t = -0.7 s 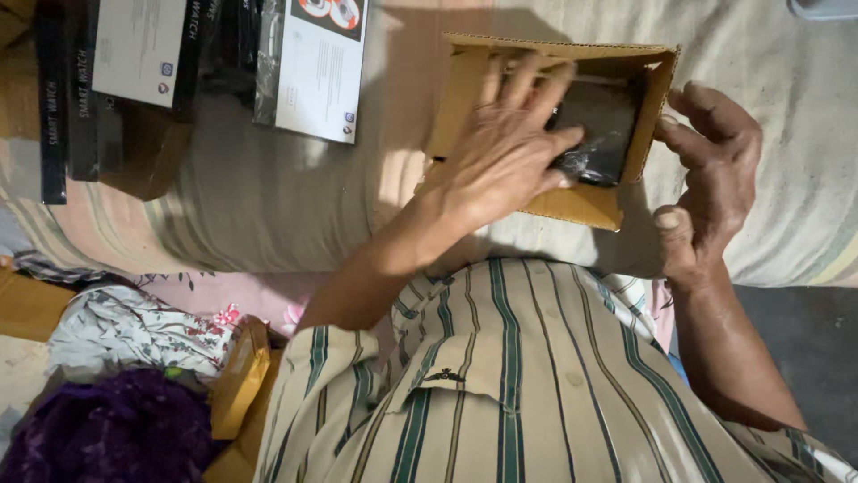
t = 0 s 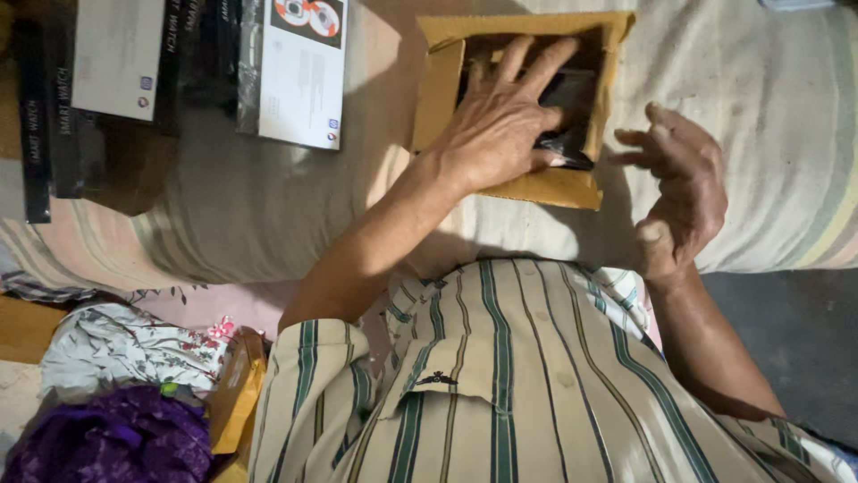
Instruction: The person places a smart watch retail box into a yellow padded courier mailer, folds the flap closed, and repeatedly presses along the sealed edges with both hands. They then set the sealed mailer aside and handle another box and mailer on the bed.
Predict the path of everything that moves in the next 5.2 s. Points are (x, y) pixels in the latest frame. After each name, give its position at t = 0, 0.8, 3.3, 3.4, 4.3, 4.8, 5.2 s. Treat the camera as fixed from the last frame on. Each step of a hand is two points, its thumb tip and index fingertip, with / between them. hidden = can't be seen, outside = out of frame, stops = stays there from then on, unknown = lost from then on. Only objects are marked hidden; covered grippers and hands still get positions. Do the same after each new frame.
yellow cardboard mailer box: (520, 110) (526, 95) (507, 104) (507, 104) (507, 104) (535, 96) (517, 94)
black Ultra smart watch box: (539, 110) (510, 91) hidden hidden hidden hidden hidden
strip of tan packing tape: hidden hidden hidden outside outside (709, 8) (512, 95)
left hand: (549, 164)/(540, 138) (475, 136)/(460, 98) (623, 2)/outside (627, 1)/outside (635, 4)/outside (508, 64)/(503, 49) (494, 148)/(480, 110)
right hand: (640, 225)/(645, 130) (577, 142)/(592, 133) unknown

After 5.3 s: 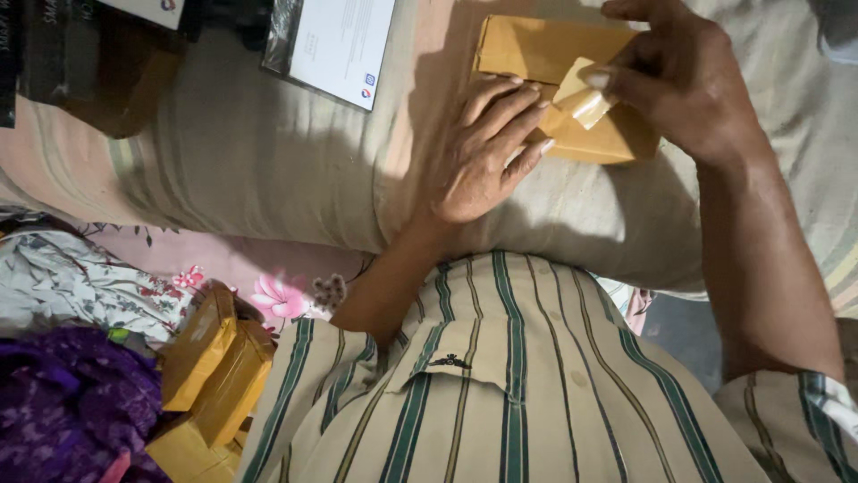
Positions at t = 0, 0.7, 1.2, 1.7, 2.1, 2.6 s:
left hand: (546, 146)/(541, 103) (565, 160)/(518, 68) (568, 162)/(547, 70) (559, 168)/(539, 66) (502, 164)/(481, 103) (552, 72)/(537, 15)
right hand: (594, 76)/(610, 14) (587, 63)/outside (583, 69)/(583, 16) (663, 56)/(726, 4) (445, 159)/(491, 60) (547, 96)/(596, 38)

